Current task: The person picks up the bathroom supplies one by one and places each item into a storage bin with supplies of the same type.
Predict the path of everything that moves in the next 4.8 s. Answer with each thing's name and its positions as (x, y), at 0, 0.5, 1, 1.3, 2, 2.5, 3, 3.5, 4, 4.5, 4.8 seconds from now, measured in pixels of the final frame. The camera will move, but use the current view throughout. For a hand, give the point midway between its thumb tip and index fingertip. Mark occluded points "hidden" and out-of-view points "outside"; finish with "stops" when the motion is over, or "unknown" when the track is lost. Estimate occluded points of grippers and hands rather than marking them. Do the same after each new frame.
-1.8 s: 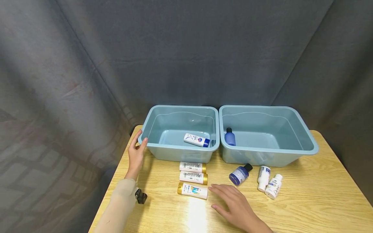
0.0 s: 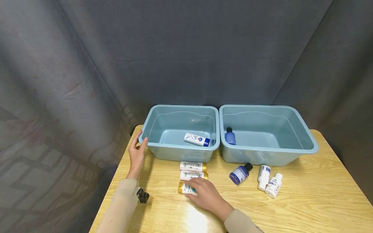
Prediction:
white shampoo bottle with gold cap: (192, 190) (193, 190) (192, 190) (192, 190) (191, 189) (187, 188) (184, 186) (182, 182) (181, 174) (181, 166) (182, 160)
right hand: (186, 191) (188, 191) (189, 193) (190, 193) (187, 191) (183, 189) (180, 189) (178, 185) (178, 177) (178, 168) (179, 162)

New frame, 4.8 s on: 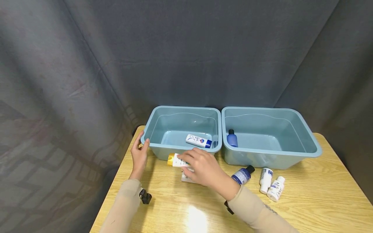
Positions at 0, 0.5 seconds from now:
white shampoo bottle with gold cap: (184, 161) (184, 153)
right hand: (181, 163) (180, 155)

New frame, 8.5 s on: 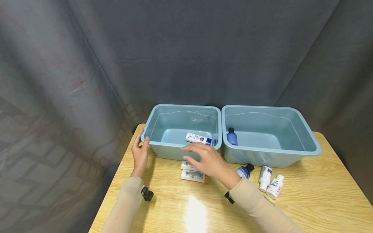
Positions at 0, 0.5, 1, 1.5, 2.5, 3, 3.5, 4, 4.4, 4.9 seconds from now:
right hand: (184, 156) (185, 163) (188, 169) (190, 174) (192, 176) (191, 177) stops

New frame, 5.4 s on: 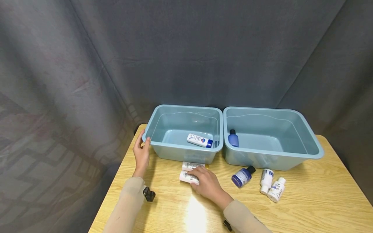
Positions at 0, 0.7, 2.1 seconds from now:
white shampoo bottle with gold cap: (194, 179) (190, 178) (184, 164)
right hand: (191, 181) (188, 179) (181, 165)

